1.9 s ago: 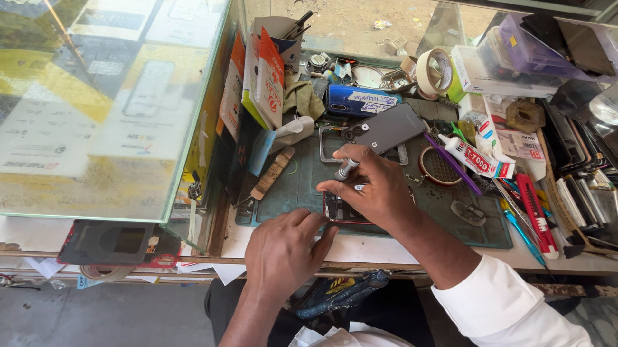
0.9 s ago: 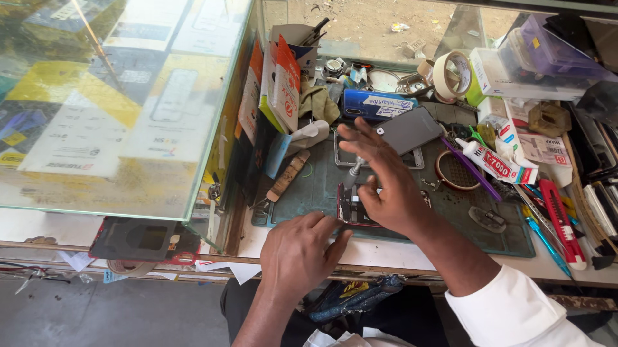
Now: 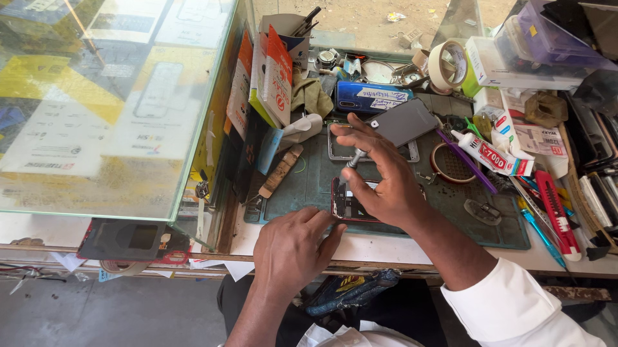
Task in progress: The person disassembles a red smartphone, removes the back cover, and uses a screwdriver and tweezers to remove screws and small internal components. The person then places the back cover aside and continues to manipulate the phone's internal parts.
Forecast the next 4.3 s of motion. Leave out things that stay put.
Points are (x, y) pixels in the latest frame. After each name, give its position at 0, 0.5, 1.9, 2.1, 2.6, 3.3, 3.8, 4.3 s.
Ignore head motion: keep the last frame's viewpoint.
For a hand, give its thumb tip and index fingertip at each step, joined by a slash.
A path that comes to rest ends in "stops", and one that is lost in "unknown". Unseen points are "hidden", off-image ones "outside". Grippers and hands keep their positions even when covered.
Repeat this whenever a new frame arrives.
silver precision screwdriver: (352, 164) (351, 163) (351, 167) (357, 167) (454, 141) (462, 156) (355, 176) (349, 178)
right hand: (354, 174)/(340, 143) (353, 173)/(339, 142) (346, 180)/(347, 133) (352, 179)/(358, 126) (440, 149)/(444, 135) (445, 164)/(456, 148) (341, 192)/(348, 150) (333, 195)/(342, 156)

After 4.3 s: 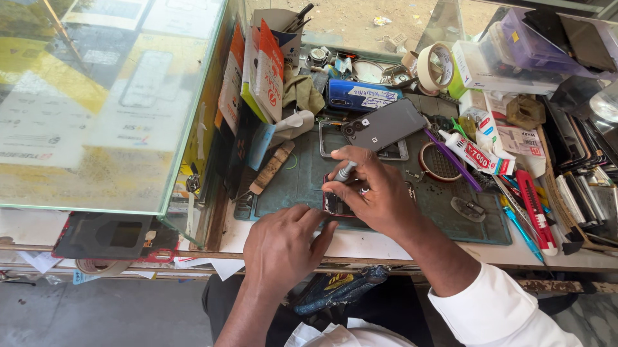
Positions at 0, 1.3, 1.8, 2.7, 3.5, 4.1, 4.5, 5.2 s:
silver precision screwdriver: (343, 173) (340, 174) (341, 173) (344, 171) (343, 174) (346, 171) (408, 148) (474, 159)
right hand: (327, 190)/(336, 152) (345, 178)/(333, 142) (352, 178)/(334, 144) (350, 175)/(339, 139) (362, 174)/(338, 139) (346, 183)/(347, 134) (399, 159)/(416, 124) (462, 162)/(473, 155)

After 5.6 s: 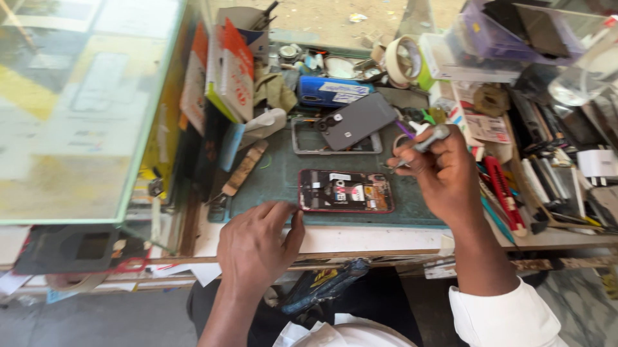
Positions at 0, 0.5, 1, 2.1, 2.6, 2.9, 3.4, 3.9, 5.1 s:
silver precision screwdriver: (421, 146) (317, 173) (316, 176) (318, 172) (315, 175) (313, 178) (316, 176) (321, 172) (436, 145)
right hand: (408, 151)/(421, 135) (306, 188)/(313, 142) (298, 194)/(310, 153) (320, 181)/(302, 148) (321, 181)/(303, 147) (326, 182)/(299, 151) (331, 181)/(307, 144) (317, 187)/(319, 133) (430, 144)/(434, 137)

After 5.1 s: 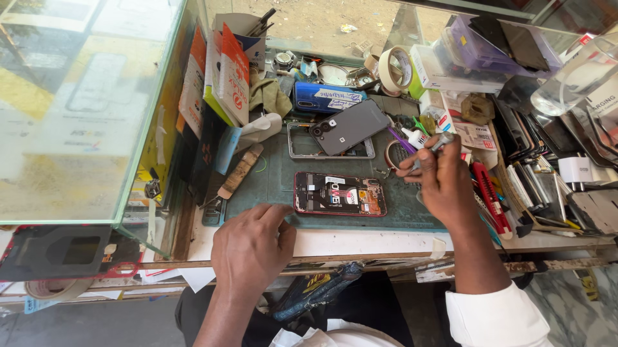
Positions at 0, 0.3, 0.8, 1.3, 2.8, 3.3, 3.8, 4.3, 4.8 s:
silver precision screwdriver: (428, 151) (375, 164) (312, 180) (309, 183) (315, 176) (314, 179) (314, 182) (326, 178) (446, 159)
right hand: (422, 150)/(426, 144) (361, 176)/(373, 144) (297, 195)/(299, 155) (292, 199)/(292, 161) (315, 189)/(299, 155) (312, 193)/(299, 154) (303, 198)/(306, 151) (324, 188)/(337, 133) (438, 162)/(445, 153)

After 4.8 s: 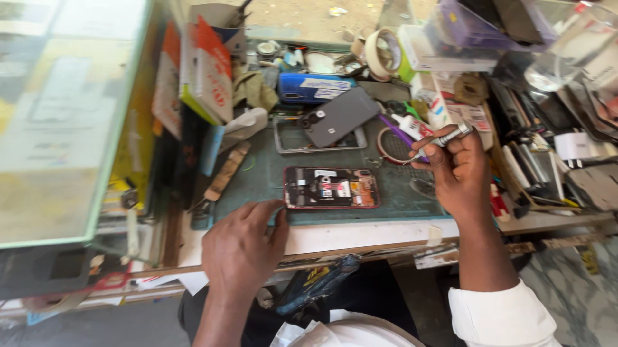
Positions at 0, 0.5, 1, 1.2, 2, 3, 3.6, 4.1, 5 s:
silver precision screwdriver: (439, 143) (435, 149) (427, 185) (424, 205) stops
thin white pry tool: hidden hidden hidden hidden (462, 167) (472, 174) (505, 167) (493, 190) (362, 195)
left hand: (282, 212)/(278, 204) (284, 213)/(279, 207) (285, 212)/(279, 208) (286, 212)/(280, 208) (287, 214)/(281, 208) (291, 220)/(284, 213) (290, 223)/(282, 211) (298, 212)/(288, 163) (293, 217)/(292, 159)
right hand: (430, 147)/(437, 137) (428, 150)/(432, 145) (432, 201)/(438, 181) (430, 218)/(426, 195) (461, 203)/(464, 187) (478, 182)/(479, 163) (507, 179)/(513, 157) (503, 207)/(490, 185) (374, 206)/(358, 186)

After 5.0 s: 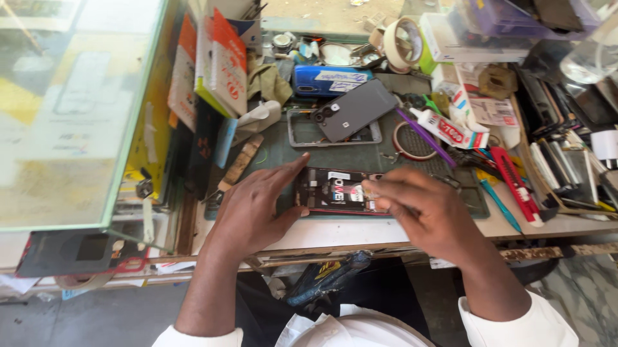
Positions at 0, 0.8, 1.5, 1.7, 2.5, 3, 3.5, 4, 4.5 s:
thin white pry tool: (372, 192) (325, 201) (316, 200) (314, 201) (322, 206) (316, 204) (316, 207) stops
left hand: (301, 212)/(302, 153) (288, 194)/(296, 163) (288, 194)/(294, 164) (288, 195)/(294, 164) (287, 198)/(294, 167) (288, 197)/(294, 167) (290, 197)/(294, 167) (288, 202)/(293, 169) (285, 200)/(291, 169)
right hand: (383, 204)/(368, 183) (349, 212)/(324, 201) (345, 215)/(314, 200) (344, 216)/(311, 200) (340, 221)/(323, 206) (335, 219)/(316, 204) (330, 221)/(314, 205) stops

